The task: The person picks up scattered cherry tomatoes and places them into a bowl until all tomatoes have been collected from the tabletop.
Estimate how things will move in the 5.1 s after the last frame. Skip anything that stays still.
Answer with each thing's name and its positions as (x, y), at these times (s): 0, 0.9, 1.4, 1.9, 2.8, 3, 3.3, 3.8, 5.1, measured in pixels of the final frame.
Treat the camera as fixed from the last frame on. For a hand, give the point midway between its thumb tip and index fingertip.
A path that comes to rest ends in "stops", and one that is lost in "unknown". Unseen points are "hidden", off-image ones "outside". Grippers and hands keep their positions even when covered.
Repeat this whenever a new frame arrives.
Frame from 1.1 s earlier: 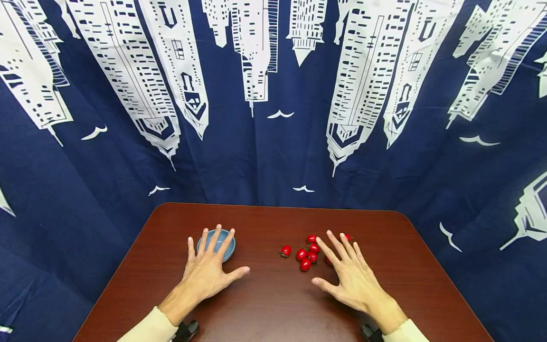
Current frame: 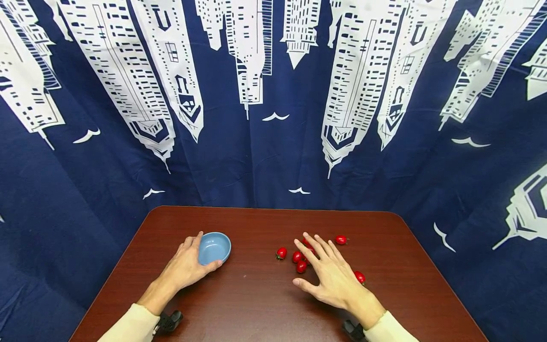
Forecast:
small blue bowl: (213, 249) (224, 255) (236, 263) (249, 269) (267, 276) stops
left hand: (218, 247) (229, 255) (241, 261) (253, 269) (271, 276) stops
right hand: (299, 260) (271, 268) (264, 277) (272, 281) (291, 285) (292, 281) (294, 265) (287, 255) (284, 248)

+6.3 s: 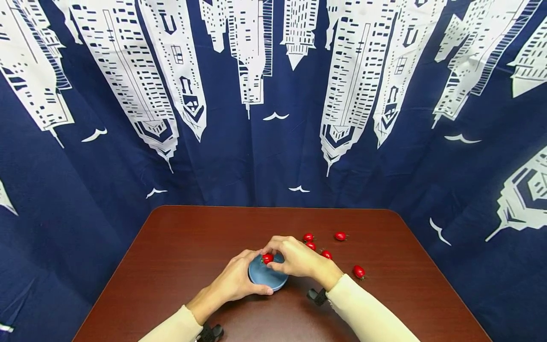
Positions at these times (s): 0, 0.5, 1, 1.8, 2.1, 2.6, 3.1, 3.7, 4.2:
red cherry tomato: (268, 258) (263, 281) stops
red cherry tomato: (359, 272) (359, 272) (359, 272) (359, 272) (359, 272) (359, 272) (357, 271) (351, 269) (344, 265)
right hand: (271, 259) (274, 260) (282, 260) (304, 254) (325, 254) (346, 265) (354, 272) (353, 271) (346, 267)

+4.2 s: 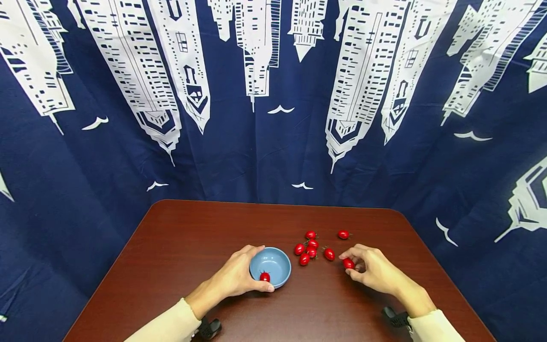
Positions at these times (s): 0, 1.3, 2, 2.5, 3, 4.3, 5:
red cherry tomato: (349, 264) (301, 256) (281, 254) (275, 254) (271, 262) stops
right hand: (351, 266) (304, 258) (284, 259) (278, 258) (275, 258) (295, 250) (309, 260)

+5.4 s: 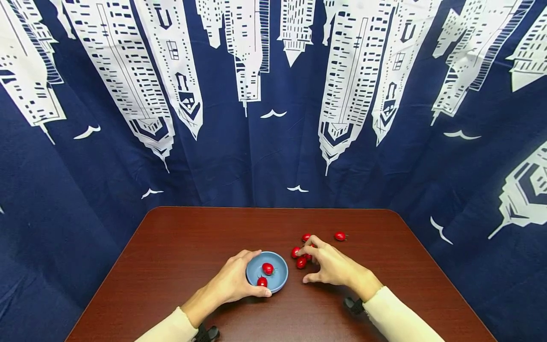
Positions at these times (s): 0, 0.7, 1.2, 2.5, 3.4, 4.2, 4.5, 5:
red cherry tomato: (301, 263) (304, 266) (305, 269) (300, 261) (286, 266) (275, 272) (274, 273) (272, 282)
right hand: (306, 268) (307, 270) (308, 271) (302, 263) (289, 269) (279, 274) stops

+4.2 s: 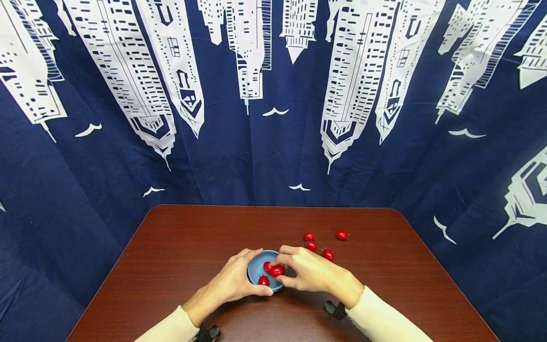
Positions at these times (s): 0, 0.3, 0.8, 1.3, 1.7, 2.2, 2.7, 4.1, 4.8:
red cherry tomato: (277, 271) (275, 272) (273, 281) stops
red cherry tomato: (342, 236) (342, 236) (342, 236) (342, 236) (342, 236) (342, 236) (342, 236) (340, 235) (322, 236)
right hand: (281, 274) (280, 274) (281, 272) (289, 266) (302, 253) (324, 235) (334, 230) (340, 236) (325, 236)

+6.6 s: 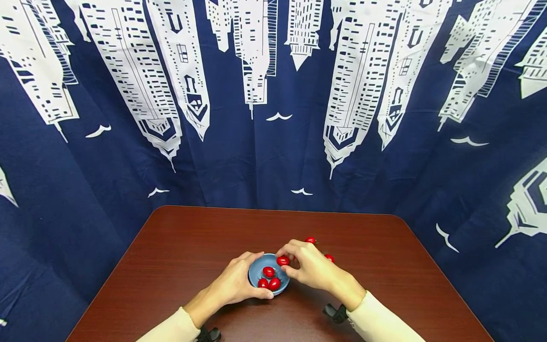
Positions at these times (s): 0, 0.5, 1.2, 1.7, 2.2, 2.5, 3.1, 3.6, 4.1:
red cherry tomato: (283, 260) (279, 270) stops
red cherry tomato: (329, 259) (329, 259) (329, 259) (329, 259) (329, 259) (329, 259) (328, 259) (323, 256) (309, 252)
right hand: (285, 262) (280, 265) (286, 258) (304, 254) (313, 254) (319, 255) (330, 261) (326, 258) (312, 255)

